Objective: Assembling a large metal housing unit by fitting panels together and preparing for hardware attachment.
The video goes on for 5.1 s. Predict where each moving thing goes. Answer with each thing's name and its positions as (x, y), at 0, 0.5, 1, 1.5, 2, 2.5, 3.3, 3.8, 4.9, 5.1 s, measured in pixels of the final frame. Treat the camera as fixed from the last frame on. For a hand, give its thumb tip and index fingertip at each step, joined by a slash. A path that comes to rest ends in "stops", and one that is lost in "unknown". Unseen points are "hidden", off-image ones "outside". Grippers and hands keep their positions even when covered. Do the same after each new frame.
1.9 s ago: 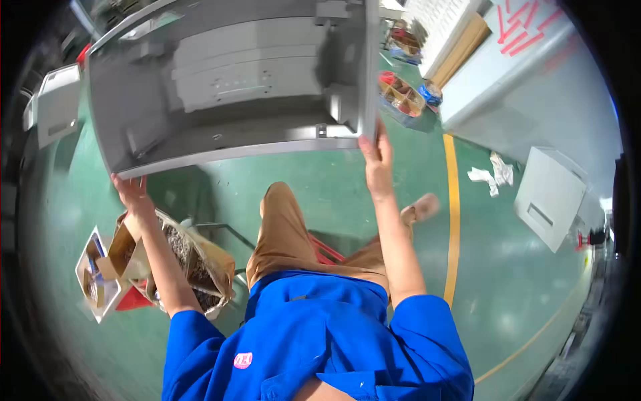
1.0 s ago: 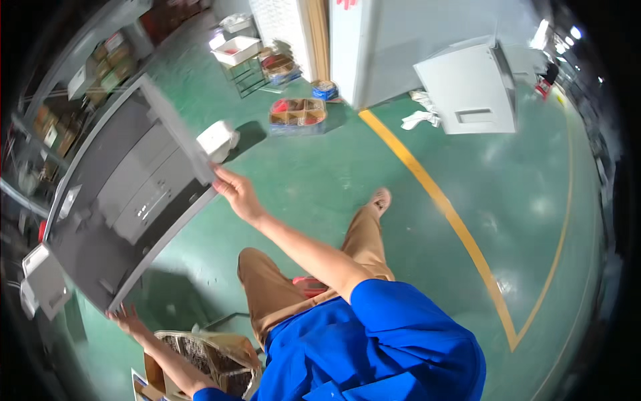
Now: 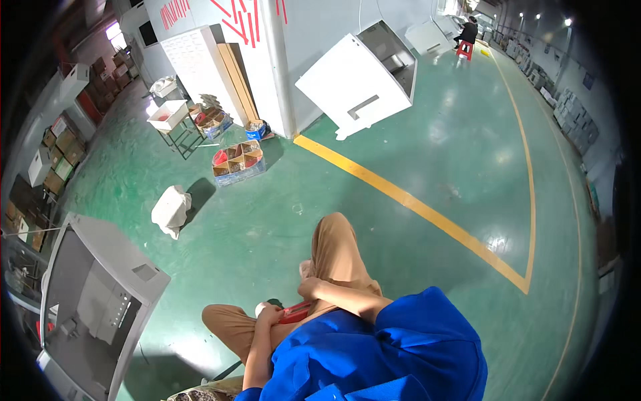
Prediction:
gray metal housing: (359, 78) (359, 78) (359, 78) (359, 78) (330, 91) (331, 99) (315, 98) (303, 91) (306, 110) (312, 109)
left hand: (282, 312)/(280, 306) (285, 314)/(283, 311) (284, 315)/(280, 313) (288, 311)/(286, 308) (294, 313)/(292, 312) (295, 315)/(293, 313) (293, 316)/(291, 314) stops
right hand: (307, 298)/(307, 296) (298, 306)/(298, 304) (294, 305)/(294, 301) (292, 276)/(292, 272) (331, 51)/(334, 31) (334, 68)/(332, 48) (340, 150)/(346, 119) (297, 115)/(296, 103) (223, 174)/(239, 163) (244, 170)/(249, 140)

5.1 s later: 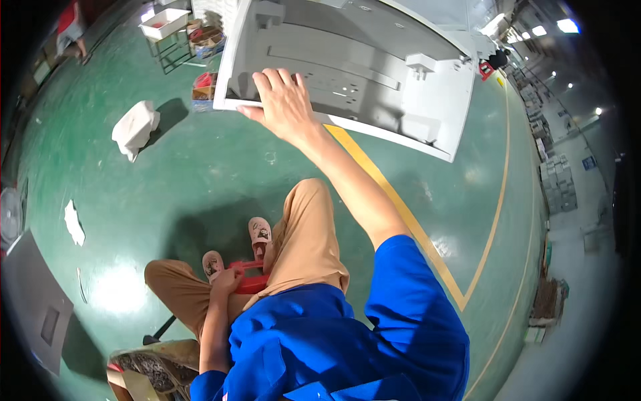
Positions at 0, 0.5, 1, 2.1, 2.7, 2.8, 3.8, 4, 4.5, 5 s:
gray metal housing: (346, 68) (336, 60) (312, 60) (223, 96) (184, 126) (176, 129) (79, 261) stops
left hand: (240, 276)/(241, 273) (238, 278)/(237, 275) (246, 277)/(245, 273) (255, 271)/(252, 266) (254, 267)/(252, 264) (254, 266)/(252, 264) (257, 269)/(253, 265) (254, 268)/(252, 264) (253, 265)/(253, 262) (257, 256)/(256, 258)
right hand: (242, 111)/(260, 76) (372, 116)/(392, 97) (368, 118)/(379, 102) (332, 154)/(345, 129) (316, 166)/(321, 135) (312, 168)/(316, 138) (251, 251)/(244, 245) (277, 256)/(274, 248) (275, 271)/(270, 264) (266, 307)/(258, 298)

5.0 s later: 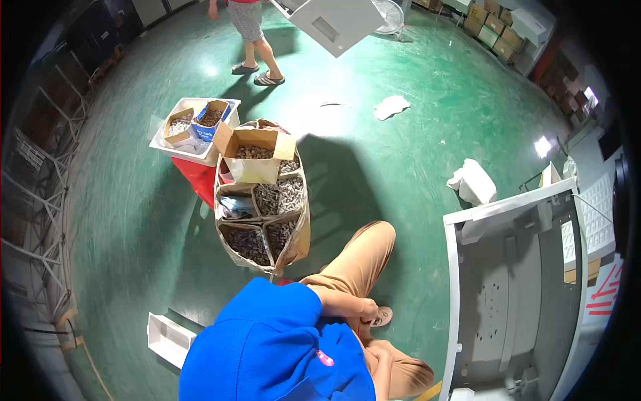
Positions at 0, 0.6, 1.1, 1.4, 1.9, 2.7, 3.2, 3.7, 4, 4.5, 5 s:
left hand: (365, 318)/(363, 317) (363, 315)/(364, 314) (364, 316)/(362, 312) (362, 320)/(359, 311) (361, 320)/(358, 312) (357, 321)/(356, 312) (343, 326)/(345, 310) (339, 327)/(350, 313) (338, 325)/(352, 310) (343, 331)/(353, 317) (343, 328)/(350, 314)
right hand: (366, 361)/(371, 352) (363, 366)/(370, 358) (355, 370)/(371, 363) (366, 344)/(378, 339) (371, 326)/(378, 323) (365, 338)/(364, 336) (356, 324)/(353, 327) (354, 318)/(350, 325) (353, 316)/(353, 323) (364, 332)/(360, 336) (362, 326)/(361, 331)

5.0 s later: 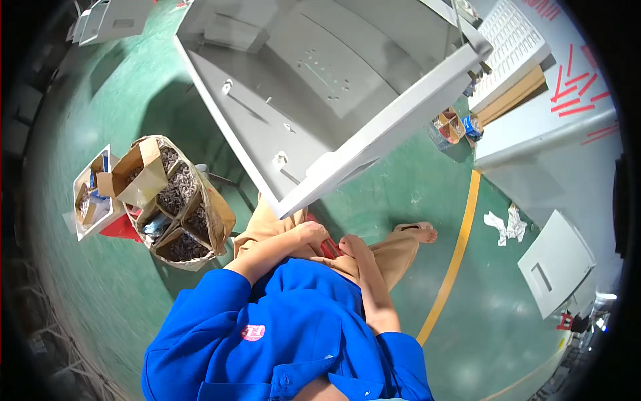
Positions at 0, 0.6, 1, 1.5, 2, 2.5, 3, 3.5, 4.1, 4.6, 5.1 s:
left hand: (320, 260)/(319, 242) (329, 258)/(329, 246) (338, 264)/(340, 253) (322, 252)/(330, 246) (319, 254)/(327, 247) (320, 250)/(326, 244) (324, 252)/(329, 246) (325, 256)/(327, 247) (320, 258)/(328, 249) (318, 256)/(323, 248) (316, 255)/(320, 247)
right hand: (339, 246)/(342, 250) (344, 246)/(347, 247) (344, 252)/(347, 251) (345, 245)/(348, 244) (337, 245)/(339, 244) (336, 241)/(338, 239) (342, 243)/(344, 242) (333, 247)/(334, 248) (323, 246)/(327, 244) (321, 245)/(323, 244) (319, 243)/(321, 242)

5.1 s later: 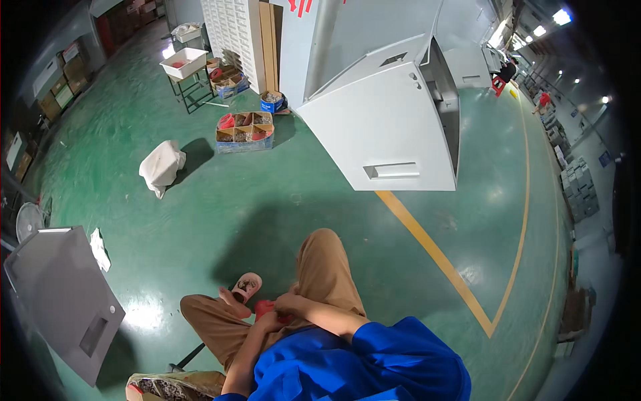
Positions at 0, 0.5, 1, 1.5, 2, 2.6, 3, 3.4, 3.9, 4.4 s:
left hand: (289, 324)/(286, 315) (297, 320)/(295, 313) (299, 322)/(297, 314) (310, 318)/(303, 311) (308, 313)/(297, 310) (294, 300)/(291, 301) (259, 288)/(262, 289) (257, 299)/(256, 289) (249, 298)/(251, 289) (246, 297)/(249, 288)
right hand: (281, 316)/(282, 312) (285, 314)/(286, 309) (301, 316)/(300, 309) (315, 322)/(310, 312) (314, 318)/(308, 308) (299, 314)/(303, 305) (287, 286)/(299, 271) (286, 309)/(294, 295) stops

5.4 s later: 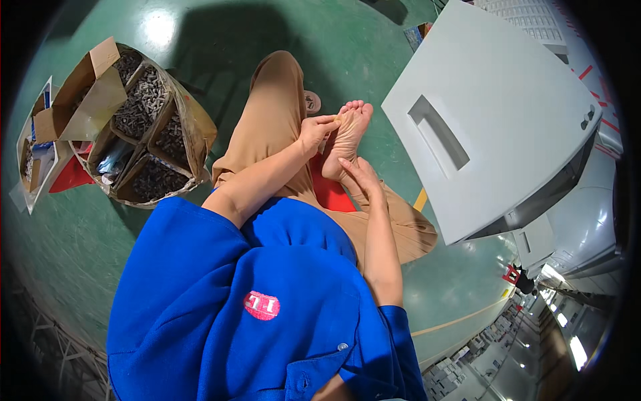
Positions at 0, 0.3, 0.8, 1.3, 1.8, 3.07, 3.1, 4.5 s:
left hand: (338, 123)/(340, 117) (341, 124)/(343, 115) (337, 120)/(333, 118) (327, 115)/(325, 118) (313, 113)/(315, 116) (309, 111)/(305, 115) (310, 112)/(306, 115) (316, 116)/(310, 117)
right hand: (342, 160)/(349, 164) (344, 161)/(350, 162) (341, 159)/(346, 159) (336, 157)/(341, 151) (328, 154)/(342, 140) (335, 155)/(336, 159) stops

